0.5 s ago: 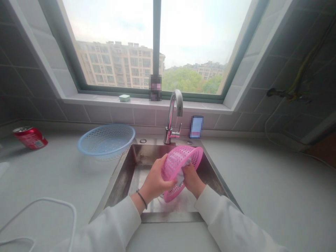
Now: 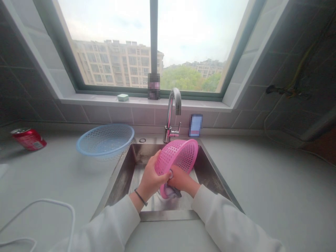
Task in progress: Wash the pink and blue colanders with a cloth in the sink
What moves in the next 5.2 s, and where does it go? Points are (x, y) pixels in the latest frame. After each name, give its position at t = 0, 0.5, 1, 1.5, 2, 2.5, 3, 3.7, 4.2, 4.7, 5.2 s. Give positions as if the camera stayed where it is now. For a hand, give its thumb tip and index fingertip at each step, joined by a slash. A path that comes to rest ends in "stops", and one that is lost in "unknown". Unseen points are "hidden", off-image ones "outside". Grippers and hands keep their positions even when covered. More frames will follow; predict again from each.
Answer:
pink plastic colander: (177, 162) (179, 166) (178, 166) (175, 172) (180, 165) (180, 164) (180, 166) (181, 168) (181, 169) stops
left hand: (171, 171)/(162, 151) (172, 175)/(165, 153) (172, 174)/(165, 153) (175, 179)/(165, 153) (175, 175)/(166, 152) (171, 170)/(164, 151) (172, 172)/(165, 152) (171, 171)/(164, 154) (171, 172)/(165, 154) (173, 176)/(167, 155) (172, 173)/(166, 155)

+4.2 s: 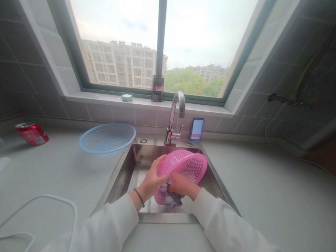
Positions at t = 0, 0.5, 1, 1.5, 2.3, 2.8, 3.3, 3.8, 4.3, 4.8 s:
pink plastic colander: (181, 172) (181, 173) (182, 173) (182, 174) (180, 173) (177, 174) (181, 178) (174, 167) stops
crumpled light gray cloth: (171, 196) (171, 199) (170, 196) (172, 200) (169, 187) (168, 186) (178, 162) (166, 182) (164, 180) (166, 176)
left hand: (171, 175)/(166, 156) (173, 178)/(168, 158) (172, 176)/(167, 157) (173, 178)/(168, 158) (172, 176)/(167, 157) (170, 173)/(165, 156) (169, 165)/(166, 158) (163, 162)/(158, 153) stops
right hand: (168, 189)/(161, 183) (168, 191)/(161, 185) (168, 191)/(161, 183) (168, 192)/(161, 184) (165, 177)/(162, 169) (166, 177)/(163, 170) (175, 164)/(179, 156) (171, 185)/(165, 179) (164, 184)/(160, 174) (162, 179)/(160, 167)

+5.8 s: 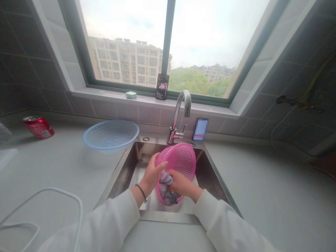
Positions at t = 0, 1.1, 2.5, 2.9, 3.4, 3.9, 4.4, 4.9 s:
pink plastic colander: (176, 170) (178, 172) (180, 168) (183, 175) (181, 169) (183, 163) (185, 168) (183, 168)
crumpled light gray cloth: (167, 188) (169, 191) (169, 187) (177, 173) (170, 191) (183, 173) (189, 167) (172, 175)
left hand: (168, 161)/(162, 154) (169, 164)/(163, 154) (171, 169)/(164, 151) (172, 169)/(168, 154) (175, 175)/(169, 154) (173, 175)/(165, 151) (177, 185)/(165, 153) (169, 165)/(166, 154)
right hand: (168, 187)/(163, 182) (169, 191)/(163, 187) (165, 183)/(162, 175) (174, 168)/(174, 163) (165, 183)/(162, 173) (186, 160)/(180, 155) (193, 157)/(189, 159) (166, 175)/(166, 167)

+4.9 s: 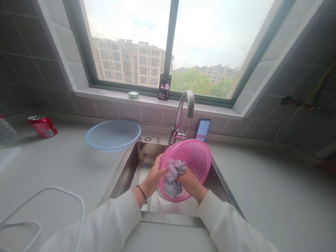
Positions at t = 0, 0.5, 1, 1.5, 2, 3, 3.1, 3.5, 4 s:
pink plastic colander: (185, 169) (183, 167) (184, 166) (185, 166) (184, 161) (181, 164) (181, 163) (180, 161) (171, 156)
crumpled light gray cloth: (174, 176) (171, 185) (172, 183) (174, 181) (174, 178) (171, 185) (172, 183) (188, 167) (208, 162)
left hand: (171, 166)/(168, 154) (172, 169)/(167, 153) (171, 168)/(169, 154) (172, 171)/(168, 153) (170, 169)/(165, 151) (172, 169)/(163, 151) (171, 169)/(163, 151) (170, 169)/(164, 149) (149, 153)/(153, 146)
right hand: (168, 176)/(167, 167) (169, 184)/(165, 176) (169, 183)/(165, 174) (169, 179)/(167, 170) (169, 177)/(165, 168) (168, 182)/(164, 172) (167, 183)/(163, 173) (192, 169)/(187, 164) (205, 159)/(208, 155)

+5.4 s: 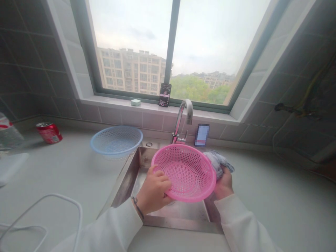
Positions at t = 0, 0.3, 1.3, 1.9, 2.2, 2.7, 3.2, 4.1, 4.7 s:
pink plastic colander: (184, 173) (183, 175) (184, 184) (173, 190) (167, 195) (168, 192) (169, 187) (166, 194) (171, 185)
crumpled light gray cloth: (218, 164) (217, 164) (209, 162) (192, 165) (176, 174) (177, 171) (180, 169) (176, 176) (189, 167)
left hand: (176, 196)/(169, 196) (178, 197)/(165, 198) (176, 180)/(167, 189) (172, 180)/(168, 185) (172, 179)/(171, 182) (171, 178)/(170, 183) (170, 177)/(174, 175) (169, 172)/(167, 178) (171, 170)/(165, 178)
right hand: (218, 161)/(215, 160) (217, 162)/(214, 160) (204, 160)/(204, 158) (191, 166)/(191, 162) (178, 180)/(174, 176) (179, 177)/(177, 173) (181, 174)/(180, 170) (176, 181)/(175, 178) (189, 170)/(188, 168)

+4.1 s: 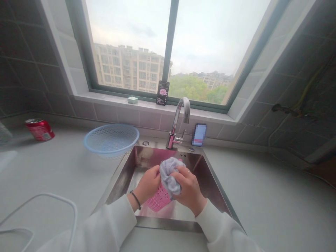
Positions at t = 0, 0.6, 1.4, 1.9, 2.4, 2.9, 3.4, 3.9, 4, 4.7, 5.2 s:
pink plastic colander: (162, 193) (167, 185) (168, 187) (162, 193) (161, 193) (162, 194) (162, 194) (162, 193) stops
crumpled light gray cloth: (172, 175) (185, 166) (184, 167) (172, 177) (171, 178) (173, 175) (171, 179) (174, 176) (174, 177) (179, 169) (173, 173)
left hand: (165, 171)/(163, 177) (167, 169)/(161, 178) (167, 175)/(167, 180) (165, 169)/(163, 179) (167, 172)/(161, 179) (167, 174)/(169, 177) (166, 171)/(165, 178) (167, 174)/(170, 179) (166, 174)/(168, 179) (165, 170)/(161, 180) (166, 170)/(165, 178)
right hand: (172, 180)/(171, 178) (185, 169)/(184, 167) (181, 174)/(181, 169) (173, 181)/(171, 178) (172, 182)/(170, 180) (173, 180)/(172, 177) (172, 184)/(170, 180) (174, 181)/(173, 177) (174, 182)/(173, 178) (178, 174)/(178, 172) (174, 177)/(173, 174)

